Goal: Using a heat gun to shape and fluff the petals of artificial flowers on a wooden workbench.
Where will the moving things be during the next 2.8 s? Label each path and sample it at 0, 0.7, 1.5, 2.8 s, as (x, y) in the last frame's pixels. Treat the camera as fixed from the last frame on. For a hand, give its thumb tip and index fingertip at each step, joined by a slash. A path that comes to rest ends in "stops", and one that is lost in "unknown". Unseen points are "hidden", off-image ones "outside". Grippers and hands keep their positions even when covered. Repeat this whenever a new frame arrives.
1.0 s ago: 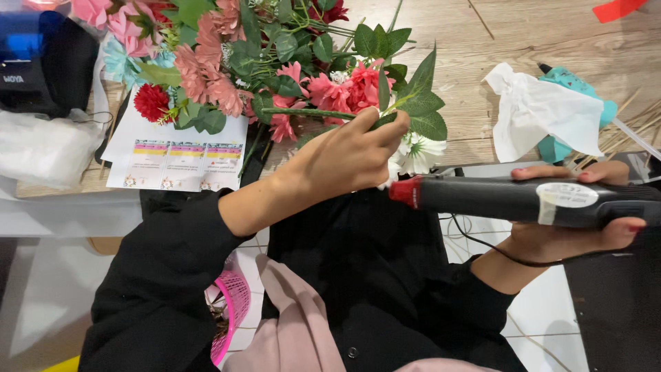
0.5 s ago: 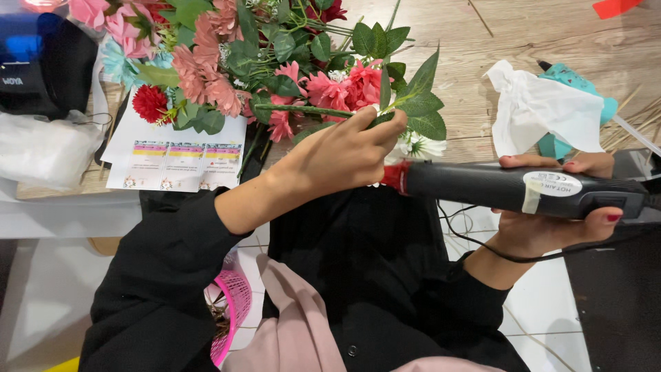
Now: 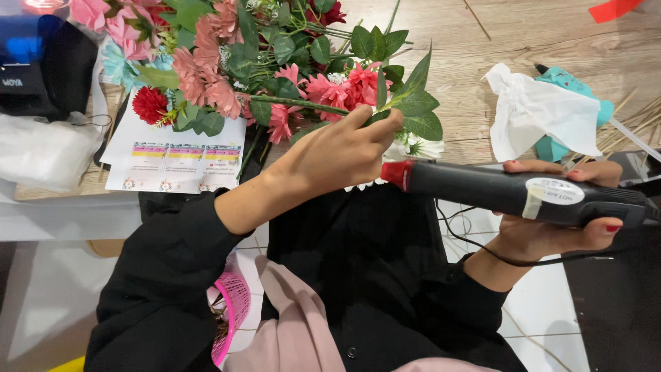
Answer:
black heat gun with red nozzle: (513, 193) (512, 203) (524, 183) (500, 199)
white artificial flower bunch with green leaves: (396, 124) (391, 126) (374, 142) (363, 156)
left hand: (376, 146)/(370, 145) (371, 139)/(353, 152) (341, 143)/(372, 140) (344, 124)/(353, 139)
right hand: (617, 226)/(572, 178) (614, 236)/(570, 187) (641, 206)/(583, 162) (575, 271)/(576, 215)

